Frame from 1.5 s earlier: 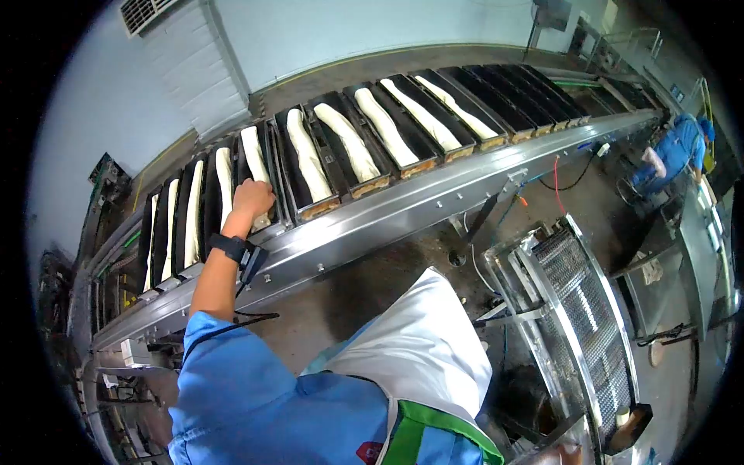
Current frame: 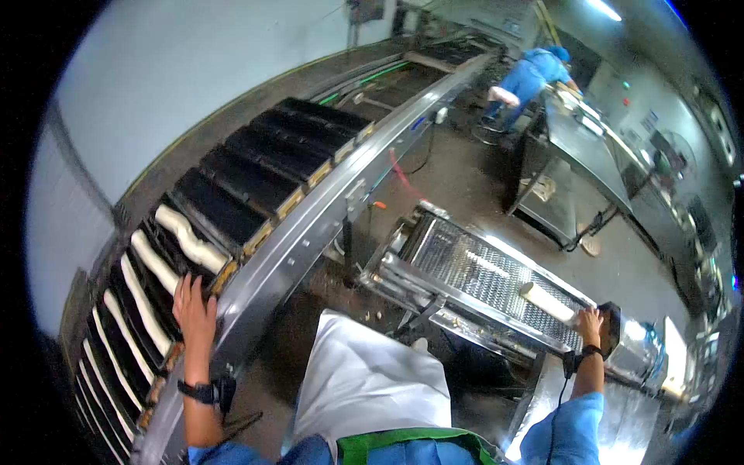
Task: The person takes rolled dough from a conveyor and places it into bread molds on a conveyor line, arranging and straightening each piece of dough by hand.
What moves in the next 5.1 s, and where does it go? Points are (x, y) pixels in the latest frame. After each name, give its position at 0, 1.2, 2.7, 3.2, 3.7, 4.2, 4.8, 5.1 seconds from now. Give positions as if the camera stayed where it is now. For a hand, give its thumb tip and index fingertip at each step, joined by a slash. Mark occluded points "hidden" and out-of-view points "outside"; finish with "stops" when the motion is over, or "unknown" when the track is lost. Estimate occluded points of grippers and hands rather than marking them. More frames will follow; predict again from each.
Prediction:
rolled dough log: (549, 302) (205, 185) stops
rolled dough log: hidden hidden (258, 180) (251, 202) (251, 202) (251, 202) (187, 220) (181, 223)
rolled dough log: hidden hidden hidden hidden (567, 317) (567, 317) (559, 315) (554, 295)
black five-slot bread mold: (270, 165) (270, 165) (268, 174) (292, 155) (307, 167) (307, 167) (227, 178) (223, 178)
left hand: (209, 300)/(197, 281) (196, 305)/(188, 299) (269, 224)/(263, 219) (264, 211)/(261, 214) (267, 202)/(257, 194) (204, 189)/(198, 193) (211, 220)/(201, 213) (208, 226)/(197, 220)
right hand: (576, 324)/(581, 315) (330, 191)/(334, 178) (306, 198)/(313, 167) (463, 301)/(471, 283) (515, 404)/(544, 398) (519, 401)/(547, 392) (532, 289)/(539, 267) (552, 256)/(555, 241)

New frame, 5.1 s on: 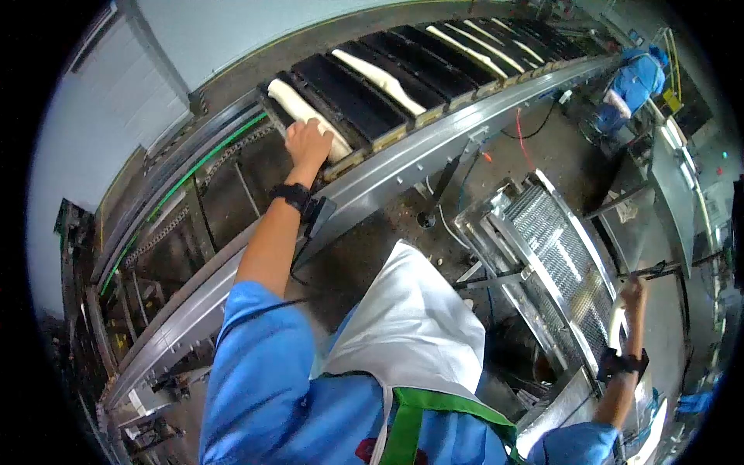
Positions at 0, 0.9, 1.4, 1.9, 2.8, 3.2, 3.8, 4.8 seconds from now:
rolled dough log: (306, 116) (272, 123) (284, 126) (279, 130) (264, 124) (272, 116) stops
rolled dough log: (616, 325) (389, 68) (389, 68) (389, 68) (389, 68) (389, 68) (389, 68) (381, 59)
rolled dough log: hidden hidden hidden (627, 349) (313, 115) (313, 106) (324, 92) (413, 49)
black five-slot bread mold: (374, 88) (351, 89) (361, 91) (355, 95) (344, 97) (356, 94) (356, 94) (342, 89)
left hand: (329, 132)/(318, 123) (288, 149)/(283, 140) (291, 147)/(286, 141) (299, 147)/(293, 139) (307, 153)/(298, 141) (342, 160)/(340, 123) (347, 144)/(339, 143) (427, 92)/(419, 96)
right hand: (624, 290)/(631, 279) (457, 117)/(455, 100) (599, 346)/(606, 330) (656, 310)/(663, 302) (456, 210)/(452, 183) (595, 315)/(608, 300) (639, 331)/(645, 319) (538, 122)/(528, 88)

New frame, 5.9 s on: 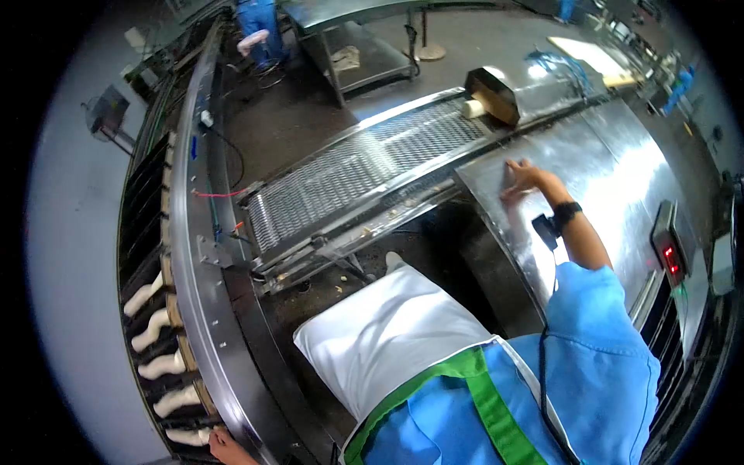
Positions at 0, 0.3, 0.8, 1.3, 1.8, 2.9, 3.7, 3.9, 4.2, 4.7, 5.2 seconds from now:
rolled dough log: (473, 108) (473, 108) (431, 124) (181, 191) (158, 340) (156, 310) (158, 317) (159, 319) (160, 321) (162, 315) (162, 315)
rolled dough log: hidden hidden hidden hidden hidden hidden (210, 129) (150, 183) (166, 279) stops
black five-slot bread mold: (144, 227) (144, 227) (144, 227) (144, 227) (151, 292) (155, 253) (156, 270) (156, 271) (158, 272) (159, 253) (159, 241)
left hand: (215, 429)/(213, 433) (209, 419)/(204, 422) (225, 418)/(221, 418) (198, 352)/(184, 351) (192, 332)/(180, 337) (172, 289)/(173, 293) (173, 291)/(176, 295) (173, 292)/(176, 297) (174, 298)/(176, 302) (181, 269)/(169, 264) (180, 259)/(171, 257)
right hand: (505, 201)/(509, 161) (489, 168)/(486, 143) (408, 125)/(404, 120) (191, 60)/(192, 43) (201, 281)/(182, 269) (393, 128)/(389, 125) (174, 82)/(175, 75) (133, 175)/(129, 170) (187, 260)/(181, 251) (375, 153)/(376, 140) (406, 132)/(405, 126)

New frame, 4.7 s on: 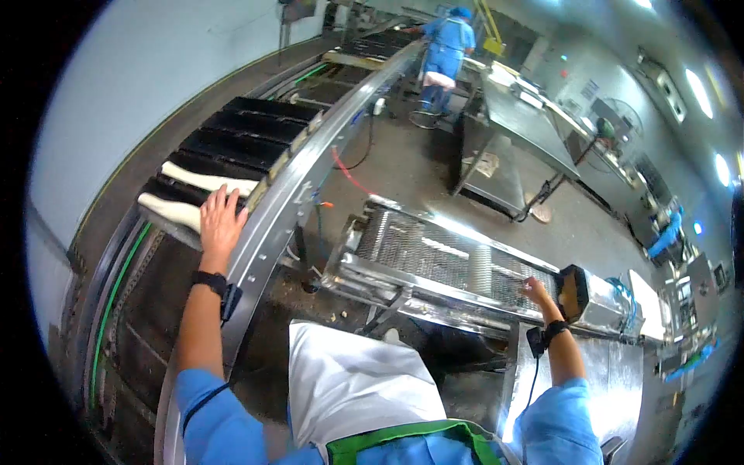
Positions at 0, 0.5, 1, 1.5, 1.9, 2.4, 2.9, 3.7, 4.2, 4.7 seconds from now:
rolled dough log: hidden hidden (551, 214) (238, 132) (220, 161) stops
rolled dough log: hidden hidden hidden hidden hidden hidden hidden (405, 110) (180, 194) (180, 194)
black five-slot bread mold: (232, 160) (248, 147) (221, 165) (200, 174) (207, 175) (229, 165) (225, 167) (204, 177) (185, 206) (174, 232)
left hand: (242, 210)/(234, 189) (250, 198)/(241, 182) (237, 215)/(227, 197) (224, 226)/(213, 210) (220, 231)/(209, 213) (231, 224)/(221, 207) (229, 224)/(219, 207) (218, 242)/(207, 223) (194, 283)/(181, 262) (175, 249)/(172, 236)
right hand: (516, 293)/(523, 281) (545, 294)/(545, 287) (592, 160)/(590, 162) (286, 110)/(290, 106) (469, 248)/(470, 230) (555, 293)/(556, 287) (542, 300)/(546, 292) (528, 81)/(530, 63) (374, 202)/(368, 186) (525, 293)/(523, 287)

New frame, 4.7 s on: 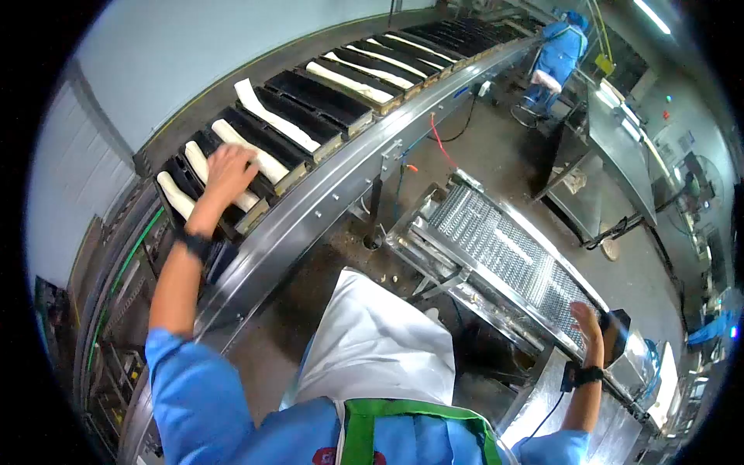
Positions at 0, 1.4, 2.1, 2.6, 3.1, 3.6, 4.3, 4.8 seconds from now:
rolled dough log: (276, 119) (182, 195) (154, 236) (141, 240) (141, 240) (141, 240) hidden hidden
rolled dough log: hidden (599, 329) (207, 178) (159, 221) (167, 209) (163, 210) hidden hidden
black five-slot bread mold: (256, 151) (174, 237) (145, 277) (134, 288) (134, 288) (134, 288) hidden hidden
left hand: (253, 166)/(253, 155) (246, 220)/(225, 219) (209, 269)/(192, 268) (182, 253)/(179, 247) (196, 250)/(190, 240) (180, 250)/(176, 240) (401, 116)/(403, 99) (388, 136)/(384, 112)
right hand: (572, 310)/(571, 304) (579, 301)/(582, 292) (274, 197)/(270, 137) (451, 264)/(442, 234) (559, 274)/(559, 258) (563, 219)/(562, 201) (569, 243)/(583, 222) (570, 226)/(573, 220)

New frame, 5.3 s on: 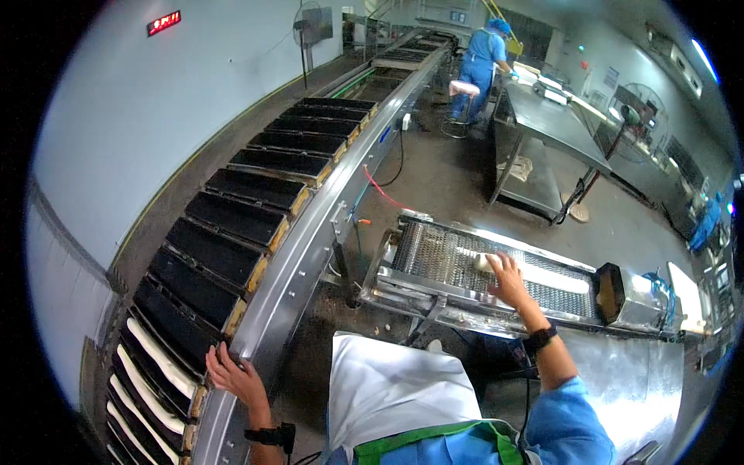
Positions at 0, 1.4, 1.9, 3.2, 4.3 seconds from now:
rolled dough log: (535, 274) (225, 224) (225, 224) (240, 223) (243, 221)
black five-slot bread mold: (312, 130) (312, 130) (251, 215) (258, 216) (264, 215)
left hand: (239, 362)/(221, 345) (263, 296)/(249, 279) (254, 271)/(242, 266) (254, 242)/(250, 238) (284, 236)/(265, 235)
right hand: (490, 290)/(489, 255) (408, 239)/(400, 217) (518, 266)/(518, 254) (467, 241)/(465, 228) (453, 101)/(453, 96)

